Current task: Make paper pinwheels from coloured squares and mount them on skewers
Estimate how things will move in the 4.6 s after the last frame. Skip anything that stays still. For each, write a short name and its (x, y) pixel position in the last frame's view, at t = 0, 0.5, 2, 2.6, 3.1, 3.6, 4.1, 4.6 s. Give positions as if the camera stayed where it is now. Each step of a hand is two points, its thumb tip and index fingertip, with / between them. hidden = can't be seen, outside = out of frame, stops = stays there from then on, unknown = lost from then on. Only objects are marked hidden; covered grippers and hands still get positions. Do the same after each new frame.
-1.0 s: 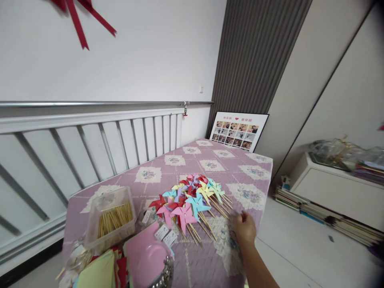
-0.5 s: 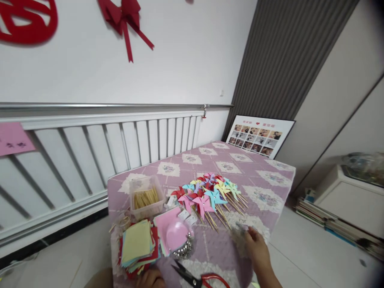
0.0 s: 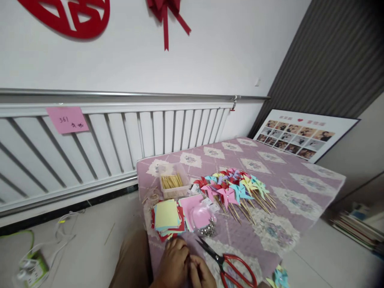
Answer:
yellow paper square: (166, 214) (166, 214) (166, 214) (167, 211) (165, 209) (170, 215) (182, 248) (183, 249)
left hand: (185, 256)/(190, 258) (181, 256)/(187, 254) (165, 224)/(167, 218) (164, 220)/(167, 218) (161, 214)/(162, 216) (157, 222)/(163, 218) (167, 253)/(177, 249) (166, 243)/(169, 240)
right hand: (190, 261)/(186, 260) (187, 257)/(181, 258) (186, 258)/(182, 259) (186, 257)/(181, 258) (186, 258)/(182, 259) (188, 257)/(190, 242) (190, 259)/(186, 247) (193, 259)/(190, 249)

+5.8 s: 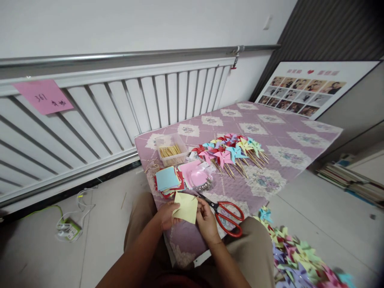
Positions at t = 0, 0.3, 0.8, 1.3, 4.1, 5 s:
yellow paper square: (185, 207) (184, 207) (185, 207) (185, 208) (186, 196) (185, 196)
red-handled scissors: (217, 208) (217, 208) (217, 208) (216, 212) (203, 242) (203, 240)
right hand: (196, 208)/(196, 199) (212, 220)/(212, 211) (227, 222)/(222, 213) (227, 227)/(223, 225) (206, 253)/(198, 237) (204, 250)/(197, 236)

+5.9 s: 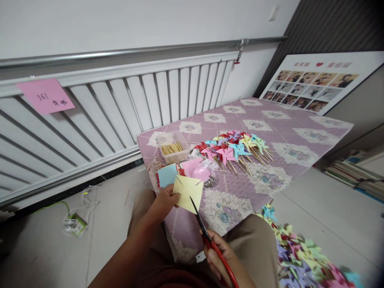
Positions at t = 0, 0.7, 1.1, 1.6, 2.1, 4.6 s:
yellow paper square: (188, 193) (188, 193) (188, 193) (188, 193) (188, 193) (203, 208)
red-handled scissors: (206, 236) hidden hidden (205, 235) (205, 236) (224, 214)
left hand: (181, 196)/(184, 195) (180, 196)/(185, 193) (179, 195)/(184, 194) (179, 195)/(184, 194) (179, 196)/(184, 194) (197, 202)/(200, 200)

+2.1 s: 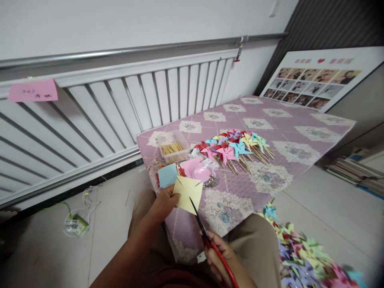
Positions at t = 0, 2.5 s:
yellow paper square: (188, 194) (203, 208)
red-handled scissors: (205, 237) (225, 215)
left hand: (179, 196)/(184, 194) (197, 203)/(201, 200)
right hand: (207, 247)/(200, 234) (212, 213)/(213, 210)

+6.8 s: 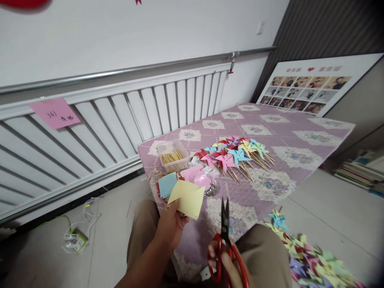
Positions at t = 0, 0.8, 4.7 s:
yellow paper square: (187, 198) (201, 224) (178, 194)
red-handled scissors: (225, 238) (222, 231) (213, 246)
left hand: (181, 199)/(182, 196) (187, 213)/(199, 210) (174, 195)/(173, 189)
right hand: (222, 246)/(217, 229) (207, 235)/(206, 219) (209, 255)/(205, 239)

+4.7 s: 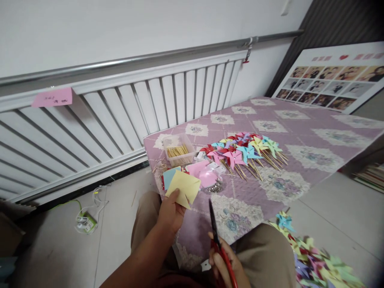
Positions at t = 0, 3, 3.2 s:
yellow paper square: (183, 189) (191, 197) (193, 199)
red-handled scissors: (217, 242) (206, 247) (206, 246)
left hand: (179, 190)/(179, 184) (189, 200)/(187, 193) (192, 201)/(190, 196)

